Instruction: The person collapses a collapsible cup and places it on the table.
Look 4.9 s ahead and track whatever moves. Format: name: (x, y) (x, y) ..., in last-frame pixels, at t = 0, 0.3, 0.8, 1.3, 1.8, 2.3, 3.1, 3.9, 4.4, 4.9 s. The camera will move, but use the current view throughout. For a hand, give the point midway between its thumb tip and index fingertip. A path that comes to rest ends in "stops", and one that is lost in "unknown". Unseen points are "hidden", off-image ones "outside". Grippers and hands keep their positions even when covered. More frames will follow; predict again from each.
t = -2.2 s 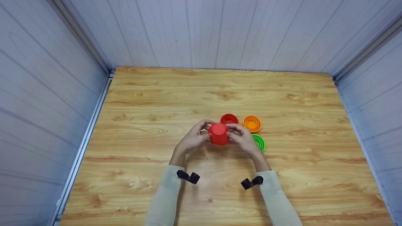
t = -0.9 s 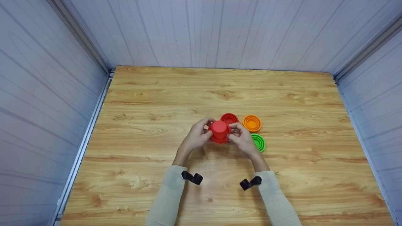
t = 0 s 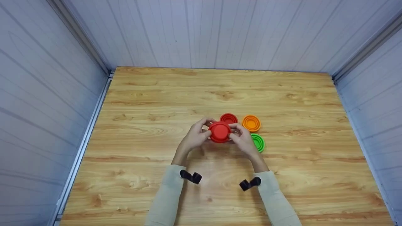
left hand: (212, 125) (212, 125) (214, 126) (214, 127) (216, 131) (214, 135) (212, 136) (212, 133) stops

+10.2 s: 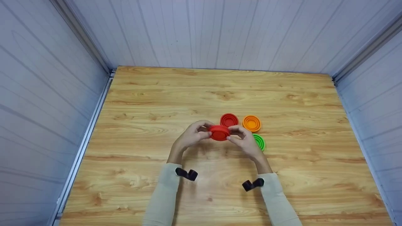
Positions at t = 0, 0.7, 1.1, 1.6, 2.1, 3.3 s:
red collapsible cup: (219, 133) (218, 130) (218, 129) (220, 131) (224, 135) (227, 142)
left hand: (211, 129) (209, 128) (210, 127) (211, 126) (215, 130) (219, 136)
right hand: (225, 133) (223, 131) (224, 130) (226, 129) (230, 132) (231, 138)

